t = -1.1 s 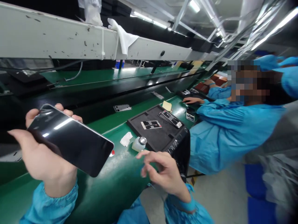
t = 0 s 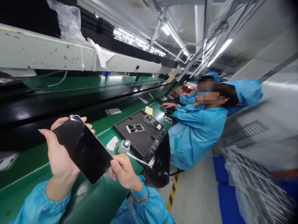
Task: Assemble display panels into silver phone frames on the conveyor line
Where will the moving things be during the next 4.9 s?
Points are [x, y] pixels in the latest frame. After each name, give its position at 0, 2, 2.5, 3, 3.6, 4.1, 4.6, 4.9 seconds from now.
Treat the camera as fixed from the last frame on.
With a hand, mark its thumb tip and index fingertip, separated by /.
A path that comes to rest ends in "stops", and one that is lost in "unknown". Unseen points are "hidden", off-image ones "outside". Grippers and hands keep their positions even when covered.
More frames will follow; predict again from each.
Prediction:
assembled phone with black screen: [83, 148] [102, 115] [107, 113] [111, 111] stops
silver phone frame: [113, 111] [113, 111] [113, 111] [113, 111] [102, 114] [92, 155] [112, 147] [113, 151]
display panel: [135, 128] [135, 128] [135, 128] [135, 128] [141, 130] [131, 133] [115, 133] [115, 136]
left hand: [40, 128]/[69, 120] [98, 104]/[92, 103] [128, 110]/[118, 99] [127, 106]/[124, 103] [118, 100]/[109, 94] [106, 118]/[126, 126] [110, 154]/[116, 131] [110, 160]/[117, 131]
right hand: [113, 159]/[114, 175] [169, 133]/[166, 130] [182, 152]/[175, 149] [148, 133]/[146, 121] [144, 129]/[147, 129] [128, 122]/[130, 114] [122, 124]/[123, 123] [130, 123]/[124, 126]

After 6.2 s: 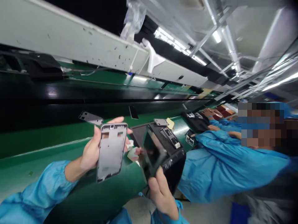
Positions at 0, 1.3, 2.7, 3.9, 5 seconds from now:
silver phone frame: [112, 151] [116, 146] [125, 169] [113, 143] [132, 117]
display panel: [153, 151] [126, 147] [123, 169] [112, 143] [132, 117]
left hand: [99, 121]/[122, 117] [120, 130]/[120, 121] [126, 136]/[135, 140] [98, 112]/[106, 115] unknown
right hand: [142, 177]/[139, 148] [125, 165]/[123, 141] [142, 145]/[131, 159] [115, 165]/[114, 182] [172, 133]/[170, 132]

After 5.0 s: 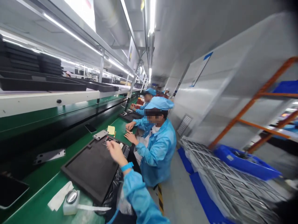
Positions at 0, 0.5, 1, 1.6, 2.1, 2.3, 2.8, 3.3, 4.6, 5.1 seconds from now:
silver phone frame: [100, 134] [100, 134] [100, 134] [100, 131] [90, 147] [83, 158] [43, 220] outside outside outside
display panel: [115, 143] [115, 143] [115, 143] [112, 142] [94, 140] [46, 181] outside outside outside outside
right hand: [94, 153]/[95, 152] [112, 147]/[114, 141] [114, 147]/[114, 144] [114, 148]/[116, 141] [94, 149]/[100, 139] [41, 205]/[62, 172] outside/[22, 204] outside outside unknown

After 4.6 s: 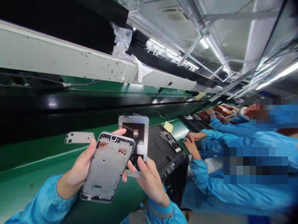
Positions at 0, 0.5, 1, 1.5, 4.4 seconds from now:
silver phone frame: [107, 167] [110, 145] [105, 139] [114, 146] [104, 146]
display panel: [134, 142] [133, 151] [132, 163] [123, 143] [104, 146]
left hand: [97, 134]/[128, 132] [91, 123]/[111, 116] [84, 119]/[97, 107] [112, 134]/[112, 121] [84, 120]/[103, 119]

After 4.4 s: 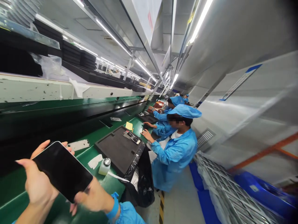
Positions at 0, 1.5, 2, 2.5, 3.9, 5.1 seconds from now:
silver phone frame: [63, 171] [112, 124] stops
display panel: [63, 171] [112, 124] stops
silver phone frame: [116, 119] [116, 119] [116, 119] [120, 120] [90, 186] [94, 169]
display panel: [133, 137] [133, 137] [132, 137] [133, 138] [98, 147] [92, 153]
right hand: [74, 200]/[74, 205] [134, 138]/[134, 136] [136, 139]/[134, 138] [138, 137]/[138, 135] [93, 163]/[104, 145] [100, 140]/[97, 142]

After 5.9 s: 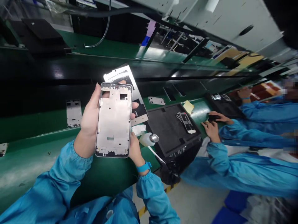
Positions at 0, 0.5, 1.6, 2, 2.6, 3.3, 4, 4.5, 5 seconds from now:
silver phone frame: [114, 120] [120, 121] [125, 119] [135, 129] [135, 130] [141, 153] [126, 128] [126, 123] [122, 120]
display panel: [129, 93] [136, 100] [147, 139] [149, 127] [138, 124] [143, 154] [127, 129] [129, 124] [124, 121]
left hand: [99, 82]/[124, 84] [104, 85]/[129, 84] [112, 90]/[125, 81] [132, 111]/[134, 96] [143, 117]/[141, 103] [163, 122]/[167, 130] [119, 83]/[130, 94] [132, 90]/[128, 91] [109, 81]/[123, 87]
right hand: [124, 134]/[124, 138] [143, 115]/[130, 116] [144, 160]/[145, 136] [141, 156]/[149, 123] [129, 150]/[141, 118] [179, 129]/[151, 143] [141, 151]/[131, 162] [133, 146]/[127, 156] [142, 138]/[125, 149]

